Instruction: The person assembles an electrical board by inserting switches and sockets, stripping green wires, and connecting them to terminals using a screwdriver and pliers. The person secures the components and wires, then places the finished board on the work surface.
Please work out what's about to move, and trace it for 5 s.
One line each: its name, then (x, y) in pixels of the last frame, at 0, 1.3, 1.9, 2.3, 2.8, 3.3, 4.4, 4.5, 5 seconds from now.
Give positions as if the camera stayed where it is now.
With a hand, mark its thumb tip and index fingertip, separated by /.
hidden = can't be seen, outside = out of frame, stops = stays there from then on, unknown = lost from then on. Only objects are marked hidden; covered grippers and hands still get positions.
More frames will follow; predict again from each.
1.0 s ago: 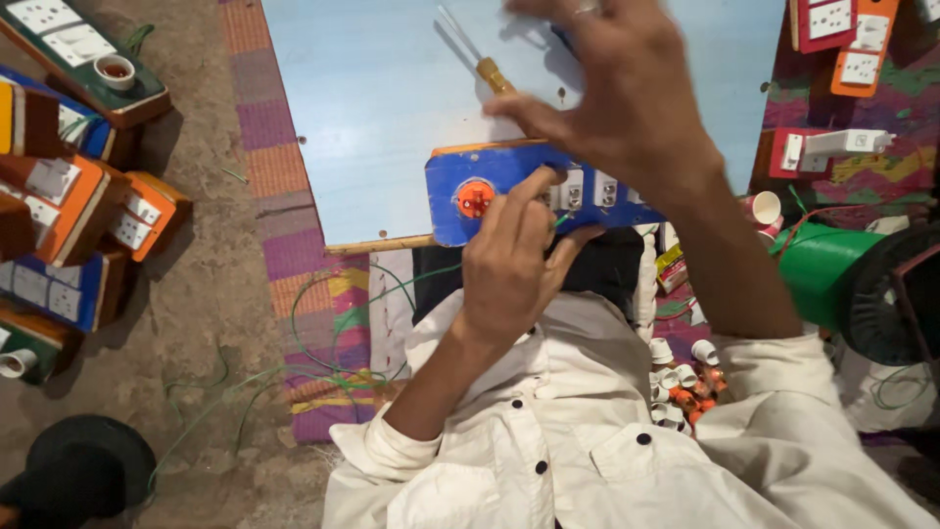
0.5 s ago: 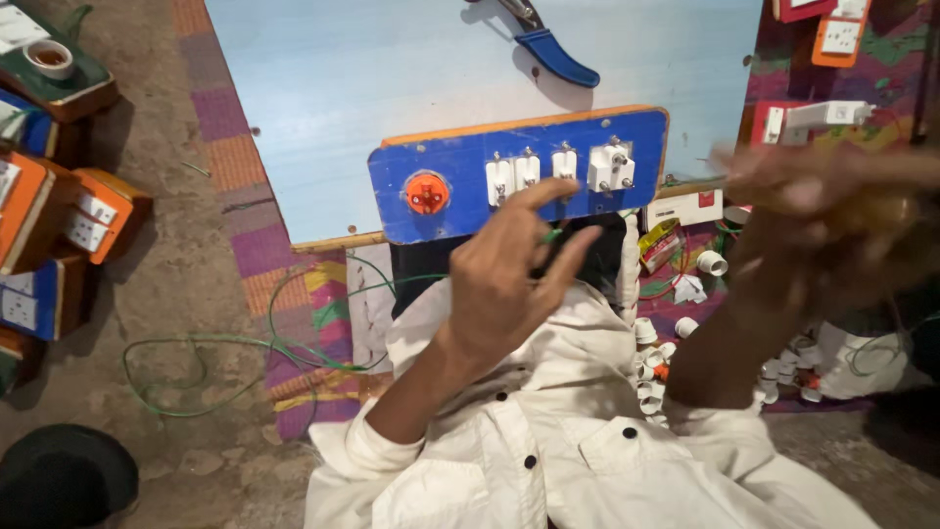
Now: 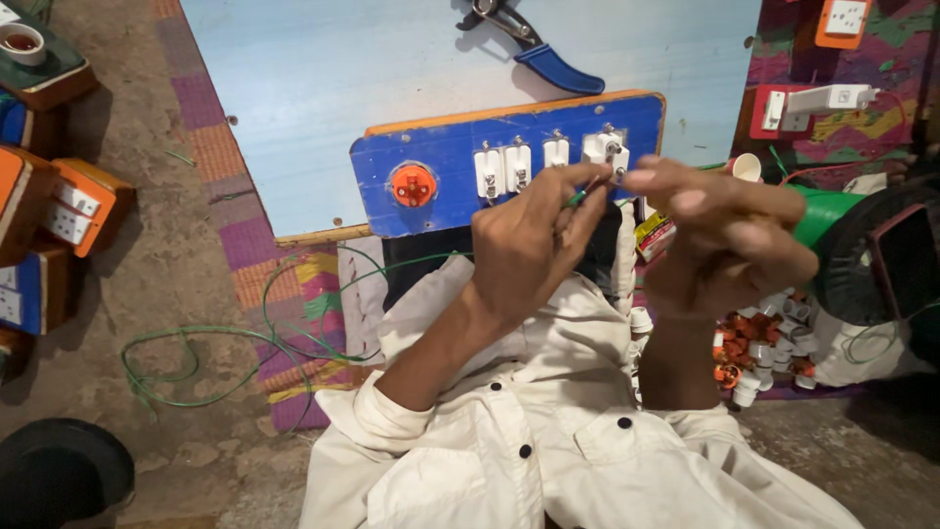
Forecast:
yellow-handled screwdriver: hidden (659, 214) (685, 199) (652, 217) (618, 3) (456, 103) stops
blue-handled wire stripper: (529, 44) (529, 44) (529, 44) (529, 44) (529, 44) outside (591, 263) (589, 276) (666, 223)
long green wire: (276, 338) (270, 341) (266, 344) (270, 343) (265, 349) (263, 354) (273, 347) stops
left hand: (600, 190)/(594, 170) (547, 233)/(580, 188) (592, 191)/(603, 160) (576, 210)/(606, 158) (610, 190)/(598, 176) (604, 200)/(599, 168) (550, 255)/(551, 225) (574, 282)/(535, 273) (569, 207)/(558, 187)
right hand: (680, 224)/(742, 224) (697, 270)/(718, 255) (715, 270)/(748, 248) (693, 266)/(740, 252) (655, 38)/outside outside (573, 256)/(590, 235) (566, 267)/(575, 249) (624, 210)/(671, 171)

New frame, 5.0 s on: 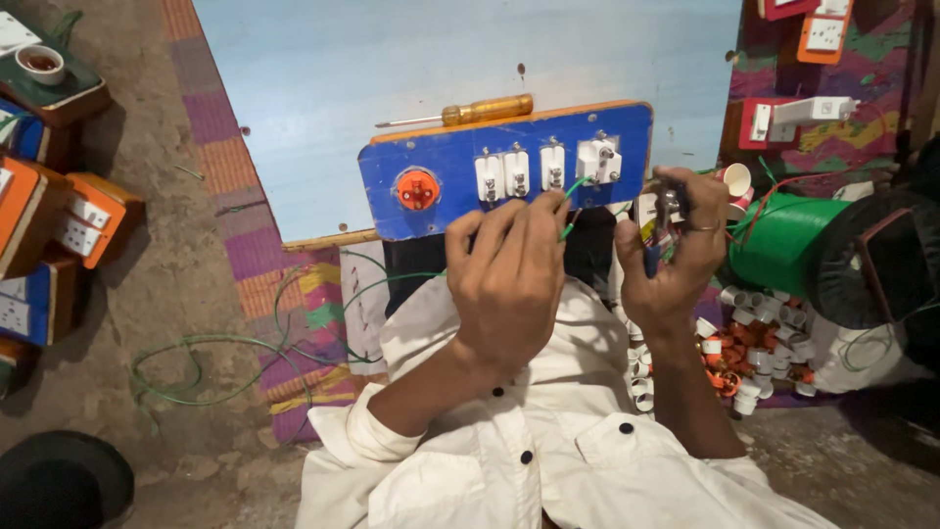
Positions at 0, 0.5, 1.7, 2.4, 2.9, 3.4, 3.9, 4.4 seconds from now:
yellow-handled screwdriver: (457, 115) (457, 115) (566, 84) (629, 216) (618, 232) (645, 192) hidden hidden
blue-handled wire stripper: (660, 228) (645, 213) (567, 82) stops
long green wire: (282, 347) (280, 353) (273, 349) (279, 347) (284, 343) (285, 343) (313, 341) (329, 337)
short green wire piece: (576, 185) (597, 176) hidden hidden (583, 183) stops
left hand: (566, 212)/(554, 192) (587, 185)/(591, 162) (580, 165)/(548, 176) (541, 195)/(535, 180) (538, 194)/(541, 176) (541, 193)/(542, 168) (550, 197)/(526, 201) (548, 196)/(521, 214)
right hand: (619, 215)/(663, 178) (629, 209)/(657, 135) (608, 93)/(614, 59) (578, 201)/(589, 185) (581, 188)/(584, 179) (568, 186)/(593, 155) (688, 237)/(681, 232) (635, 165)/(682, 140)

